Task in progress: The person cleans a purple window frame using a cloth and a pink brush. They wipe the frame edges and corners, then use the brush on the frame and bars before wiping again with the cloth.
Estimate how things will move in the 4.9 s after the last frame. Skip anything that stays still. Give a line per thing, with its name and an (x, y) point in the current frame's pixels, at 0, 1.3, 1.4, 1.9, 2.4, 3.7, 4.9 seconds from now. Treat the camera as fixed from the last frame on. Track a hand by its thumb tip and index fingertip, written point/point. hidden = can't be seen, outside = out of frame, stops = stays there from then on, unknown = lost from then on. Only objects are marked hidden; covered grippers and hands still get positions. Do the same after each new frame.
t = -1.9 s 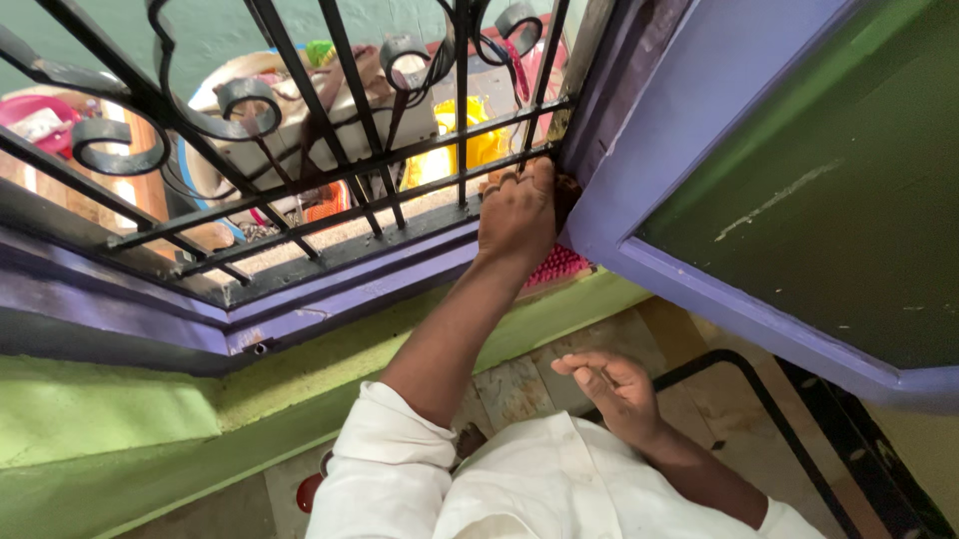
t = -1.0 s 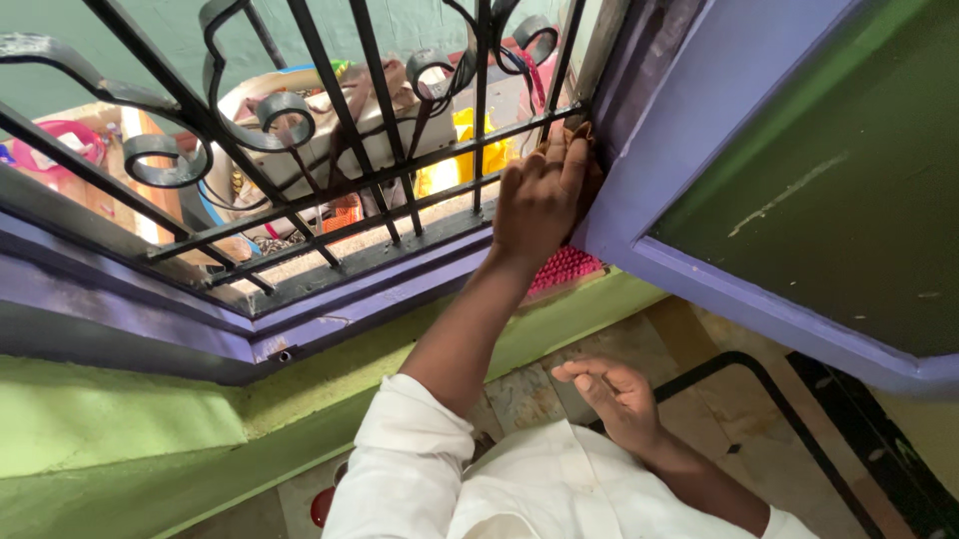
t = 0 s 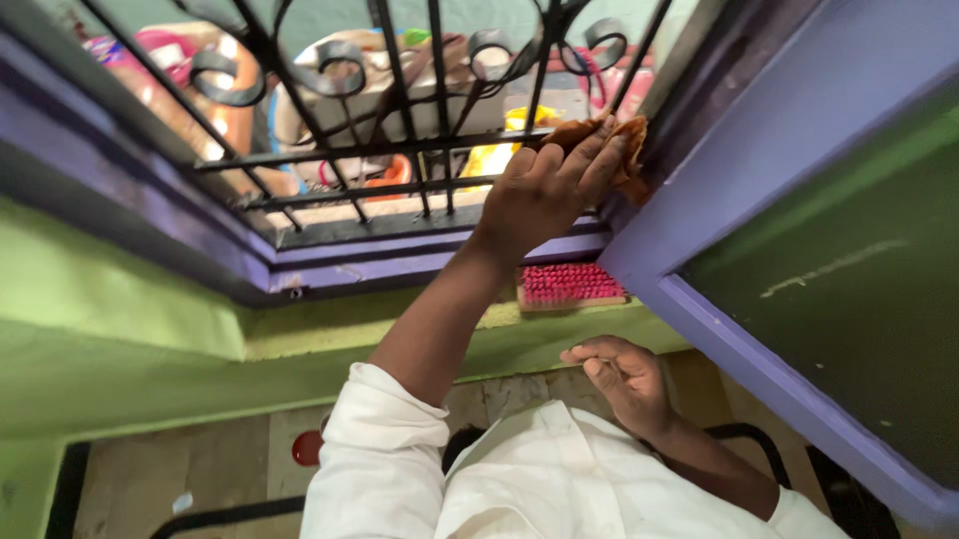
orange-brown cloth: (611, 148) (303, 168) (302, 166) (322, 243) (274, 246) (324, 251) (328, 242)
left hand: (593, 161)/(617, 126) (256, 158)/(238, 118) (246, 159)/(240, 121) (318, 254)/(258, 204) (322, 281)/(316, 259) (326, 314)/(304, 286) (304, 323)/(305, 294)
right hand: (591, 367)/(576, 356) (415, 363)/(402, 358) (425, 342)/(412, 337) (419, 309)/(404, 289) (281, 269)/(248, 228) (319, 306)/(303, 262) (325, 307)/(313, 261)

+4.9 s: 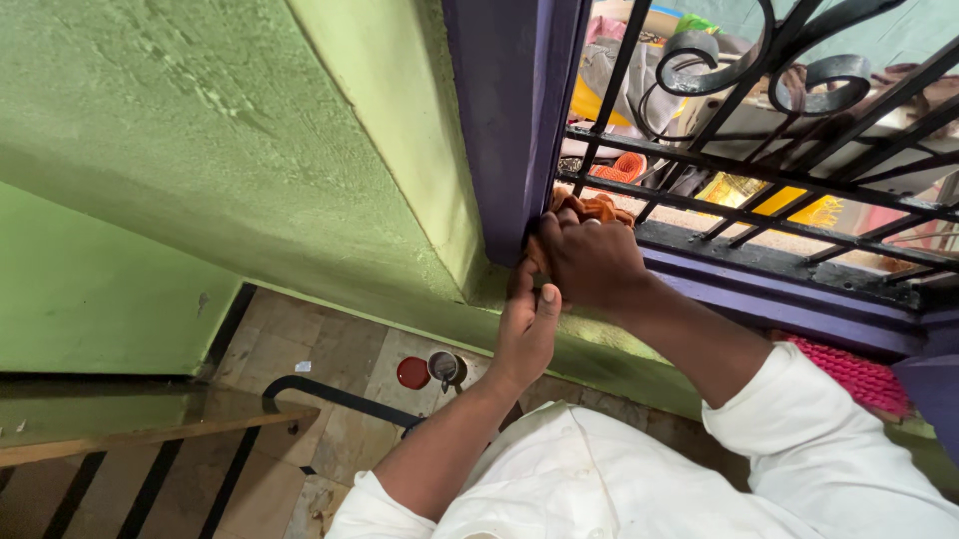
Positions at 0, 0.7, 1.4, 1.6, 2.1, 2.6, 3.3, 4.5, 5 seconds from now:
orange-brown cloth: (584, 216) (562, 235) (566, 181) (554, 204) (582, 258) (560, 199) (562, 206) (567, 193) (553, 227)
left hand: (551, 287)/(541, 255) (557, 320)/(550, 261) (560, 350)/(553, 260) (555, 337)/(534, 257) (582, 278)/(572, 225) (550, 276)/(538, 235) (543, 286)/(541, 264) (538, 285)/(538, 252) (535, 283)/(534, 251)
right hand: (552, 274)/(559, 226) (569, 254)/(570, 212) (578, 219)/(585, 165) (561, 246)/(557, 201) (583, 298)/(609, 250) (555, 263)/(566, 214) (552, 259)/(565, 225) (570, 189)/(587, 112) (549, 257)/(567, 204)

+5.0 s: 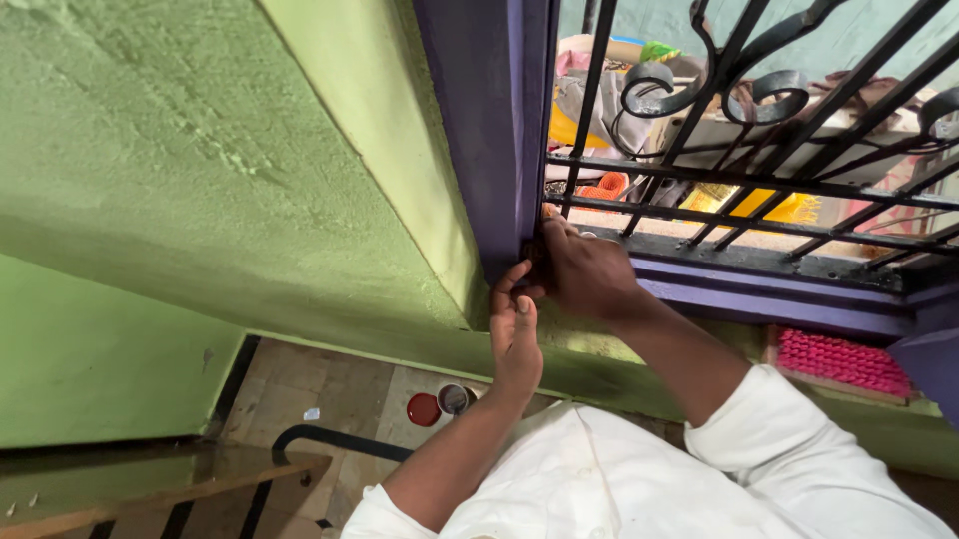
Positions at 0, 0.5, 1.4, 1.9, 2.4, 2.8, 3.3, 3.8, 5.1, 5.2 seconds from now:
orange-brown cloth: (539, 247) (536, 245) (560, 236) (586, 274) (595, 281) (615, 301) (643, 302) (663, 323) (701, 339) (679, 339)
left hand: (527, 301)/(523, 270) (536, 305)/(535, 279) (551, 314)/(548, 282) (560, 315)/(554, 284) (558, 312)/(553, 282) (554, 308)/(552, 280) (585, 309)/(585, 284) (598, 321)/(596, 293) (616, 416)/(606, 383) (605, 398)/(593, 365)
right hand: (538, 276)/(551, 224) (544, 293)/(547, 240) (561, 292)/(563, 231) (599, 276)/(585, 229) (612, 298)/(591, 241) (629, 293)/(622, 256) (672, 273)/(667, 238) (695, 292)/(690, 264) (733, 292)/(727, 276) (705, 287)/(691, 277)

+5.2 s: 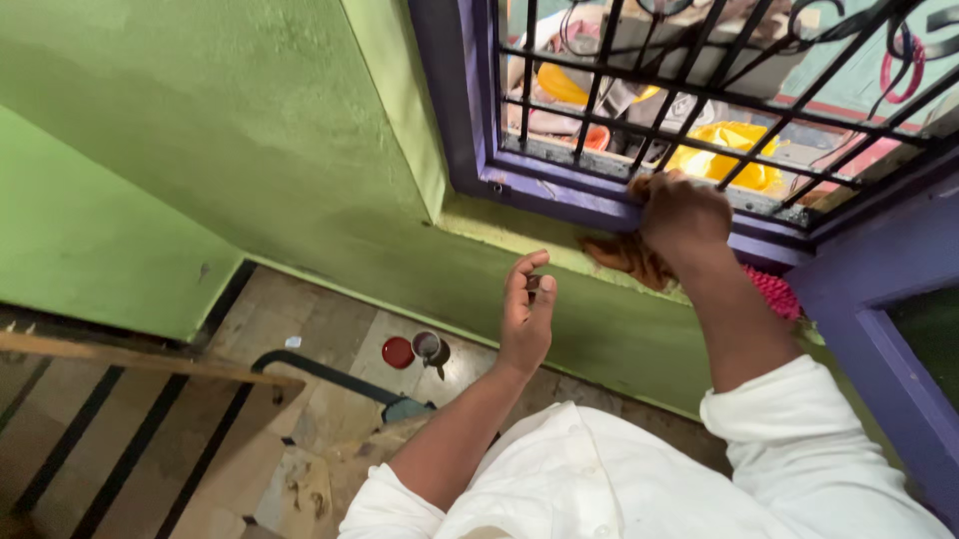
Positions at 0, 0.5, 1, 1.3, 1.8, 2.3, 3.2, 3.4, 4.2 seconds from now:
orange-brown cloth: (632, 249) (546, 216) (533, 105) (505, 144) (516, 216) (505, 161) (502, 153) (498, 179) (500, 159)
left hand: (551, 281)/(546, 256) (512, 216)/(513, 189) (456, 204)/(462, 191) (453, 211)/(459, 205) (458, 209)/(466, 199) (460, 219)/(470, 211) (474, 213)/(484, 206) (475, 205)/(480, 194) (445, 210)/(463, 191)
right hand: (660, 197)/(652, 191) (566, 197)/(583, 156) (522, 117)/(555, 91) (500, 175)/(499, 148) (529, 207)/(517, 188) (490, 205)/(483, 177) (482, 210)/(476, 175) (506, 210)/(505, 183) (498, 203)/(490, 177)

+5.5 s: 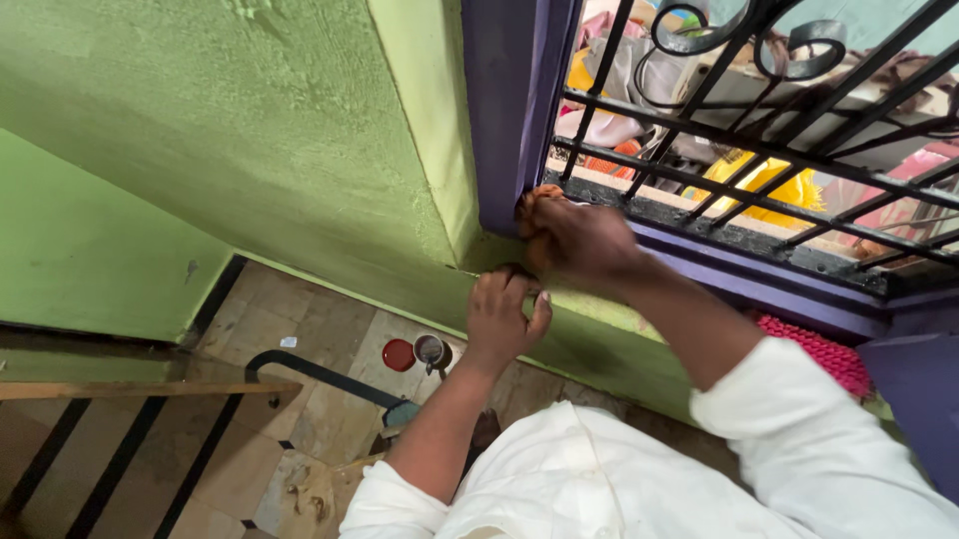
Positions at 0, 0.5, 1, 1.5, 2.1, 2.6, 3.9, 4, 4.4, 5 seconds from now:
orange-brown cloth: (536, 210) (534, 235) (535, 210) (546, 215) (542, 223) (535, 216) (538, 223) (552, 205) (547, 194) (548, 198)
right hand: (543, 241)/(534, 225) (563, 255)/(542, 241) (525, 248)/(531, 238) (548, 245)/(547, 230) (555, 253)/(552, 246) (531, 252)/(537, 248) (544, 249)/(536, 238) (555, 233)/(558, 212) (542, 233)/(540, 226) (535, 243)/(538, 222)

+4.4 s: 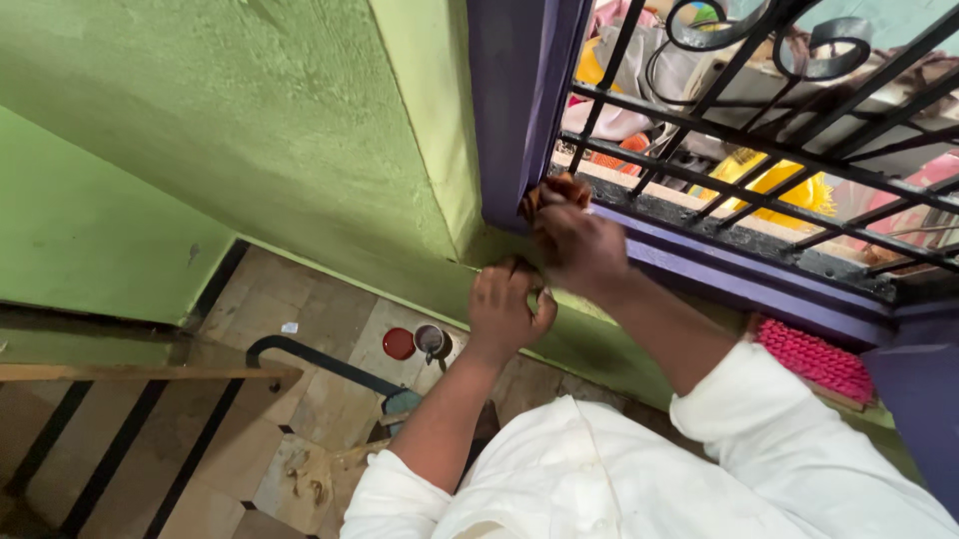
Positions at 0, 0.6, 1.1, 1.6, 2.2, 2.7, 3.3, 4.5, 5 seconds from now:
orange-brown cloth: (551, 196) (552, 201) (557, 223) (550, 197) (552, 199) (555, 210) (553, 209) (549, 232) (596, 284)
left hand: (543, 295)/(534, 283) (542, 296)/(534, 284) (542, 296)/(533, 285) (542, 296)/(533, 284) (543, 297)/(534, 284) (543, 294)/(535, 281) (544, 297)/(536, 283) (547, 296)/(535, 283) (580, 339)/(557, 282)
right hand: (545, 235)/(543, 229) (538, 246)/(542, 224) (569, 224)/(565, 200) (554, 224)/(551, 196) (565, 226)/(557, 203) (565, 239)/(559, 223) (561, 229)/(554, 203) (555, 238)/(555, 234) (612, 299)/(608, 266)

